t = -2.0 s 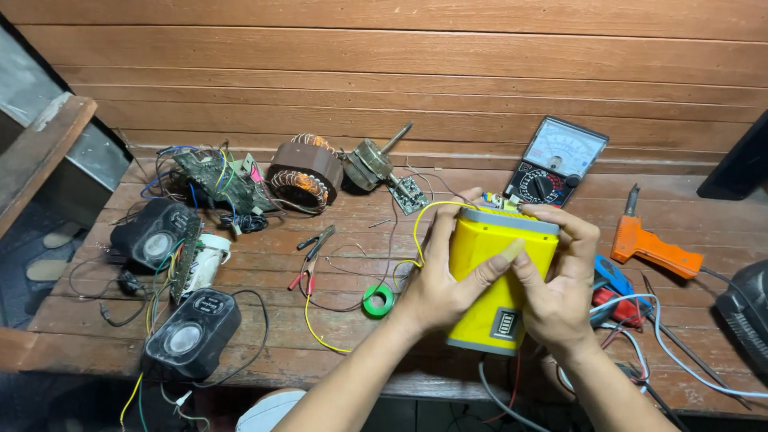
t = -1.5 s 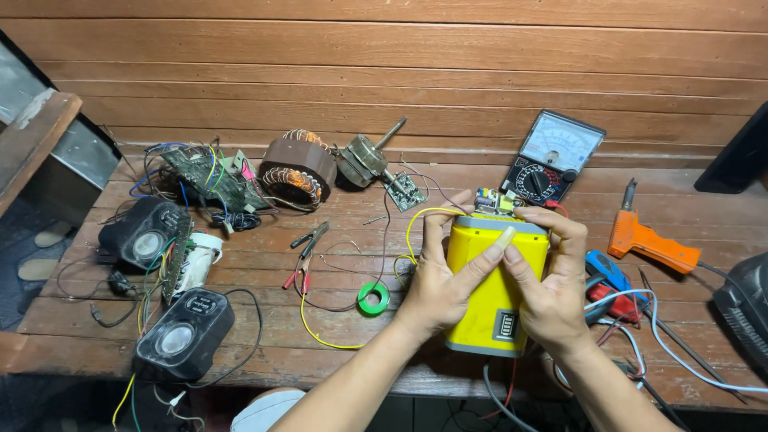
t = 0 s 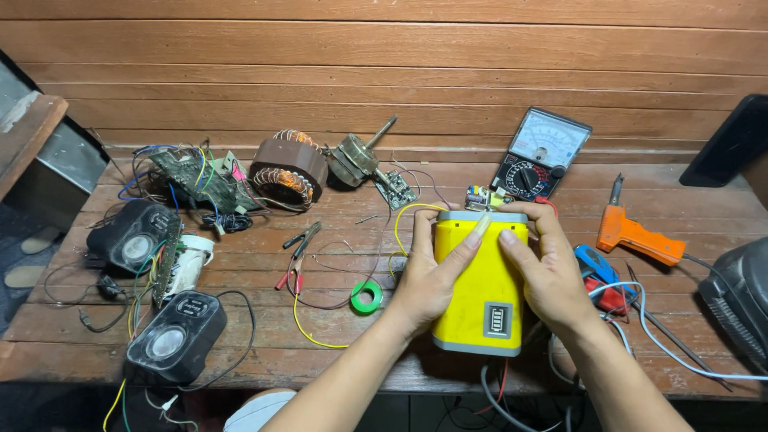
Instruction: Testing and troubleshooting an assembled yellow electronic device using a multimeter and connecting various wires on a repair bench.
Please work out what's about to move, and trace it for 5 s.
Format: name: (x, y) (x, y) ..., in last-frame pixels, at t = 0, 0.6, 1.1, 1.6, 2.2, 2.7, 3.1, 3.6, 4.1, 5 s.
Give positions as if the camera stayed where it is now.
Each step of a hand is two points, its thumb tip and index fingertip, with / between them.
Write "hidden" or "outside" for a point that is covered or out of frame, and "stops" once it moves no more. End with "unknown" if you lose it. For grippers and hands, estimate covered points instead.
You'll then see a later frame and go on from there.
yellow battery charger with attached wires: (479, 283) (481, 287) (483, 289) (485, 290) (509, 278) (499, 289) (489, 292) (497, 302) (499, 303) (495, 297)
left hand: (492, 240)/(466, 209) (495, 249)/(467, 205) (498, 254)/(469, 208) (495, 259)/(464, 220) (518, 323)/(491, 267) (479, 292)/(467, 263) (501, 308)/(454, 267) (508, 316)/(465, 276) (507, 320)/(467, 283) (502, 324)/(455, 274)
right hand: (506, 233)/(506, 206) (522, 233)/(512, 215) (525, 238)/(511, 225) (524, 246)/(504, 229) (553, 236)/(513, 236) (547, 265)/(512, 258) (531, 268)/(505, 262) (540, 276)/(518, 271) (544, 280)/(510, 264) (572, 284)/(512, 257)

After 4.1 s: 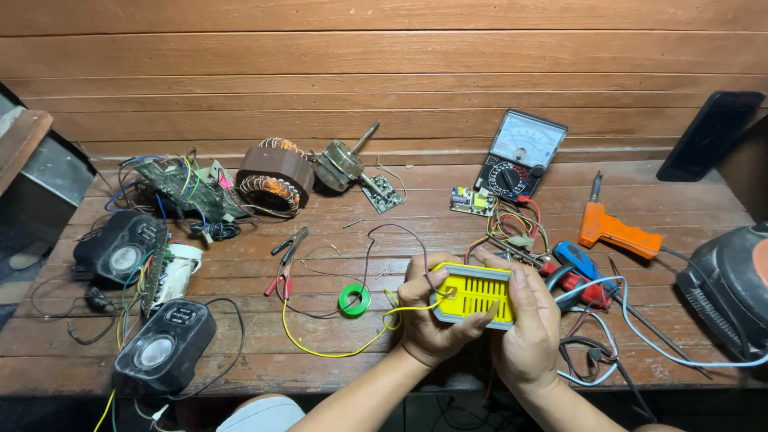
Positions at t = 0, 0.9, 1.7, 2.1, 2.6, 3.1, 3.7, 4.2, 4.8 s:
yellow battery charger with attached wires: (475, 298) (470, 293) (457, 273) (460, 271) (464, 274) (462, 275) (451, 271) (449, 280) (434, 279)
left hand: (481, 313)/(441, 279) (477, 318)/(431, 271) (405, 269)/(412, 236) (446, 283)/(425, 222) (446, 280)/(433, 231) (438, 268)/(435, 237) (403, 262)/(399, 238) (395, 274)/(395, 243) (373, 251)/(380, 232)
right hand: (518, 274)/(487, 260) (543, 277)/(487, 253) (451, 303)/(482, 247) (451, 293)/(474, 240) (443, 302)/(466, 248) (451, 295)/(464, 240) (448, 303)/(466, 240) (434, 315)/(461, 255) (425, 317)/(452, 252)

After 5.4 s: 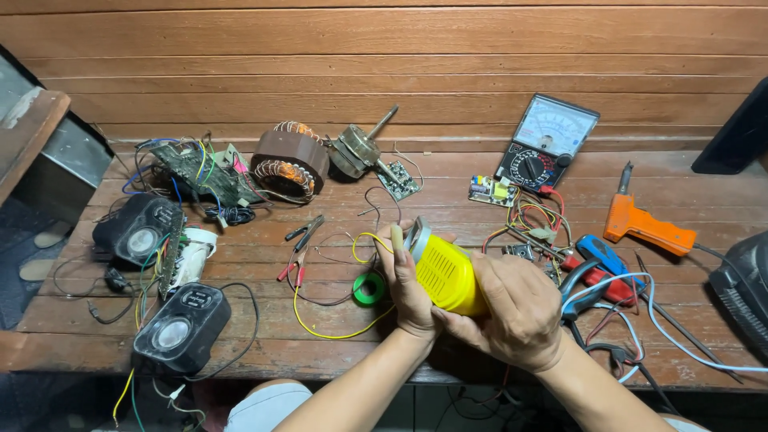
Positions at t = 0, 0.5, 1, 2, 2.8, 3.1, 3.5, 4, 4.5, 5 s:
yellow battery charger with attached wires: (448, 272) (469, 280) (465, 276) (472, 266) (488, 258) (485, 258) (477, 271) (498, 276) (505, 302) (491, 270)
left hand: (398, 247)/(408, 232) (418, 261)/(418, 228) (413, 255)/(408, 226) (470, 271)/(439, 228) (447, 257)/(455, 205) (441, 249)/(457, 209) (472, 258)/(449, 216) (503, 300)/(463, 245) (512, 325)/(477, 270) (482, 281)/(452, 236)
right hand: (440, 316)/(473, 259) (452, 328)/(481, 243) (460, 308)/(476, 253) (464, 295)/(486, 245) (476, 283)/(503, 235) (487, 285)/(513, 225) (493, 283)/(495, 231) (566, 258)/(504, 249) (555, 277)/(510, 270) (569, 250)/(500, 233)

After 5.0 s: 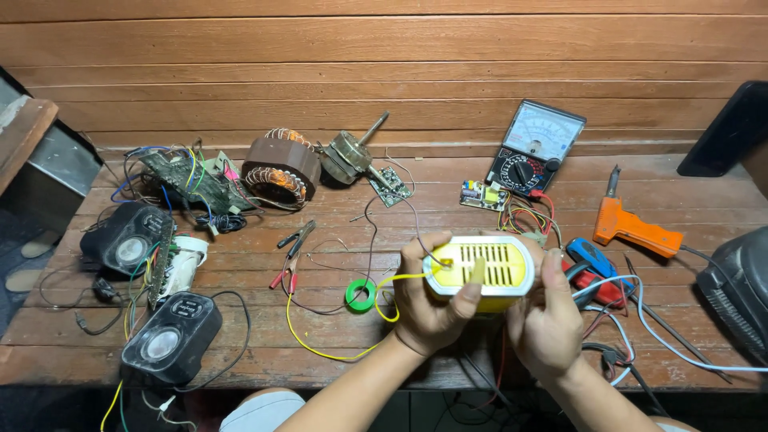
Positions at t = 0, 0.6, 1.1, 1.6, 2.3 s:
yellow battery charger with attached wires: (480, 274) (460, 276) (447, 260) (452, 228) (437, 239)
left hand: (472, 284)/(441, 240) (428, 235)/(426, 225) (392, 216)/(399, 213) (374, 208)/(372, 197) (404, 236)/(420, 210)
right hand: (556, 252)/(489, 236) (459, 283)/(482, 214) (489, 252)/(472, 209) (475, 273)/(489, 217) (454, 318)/(494, 215)

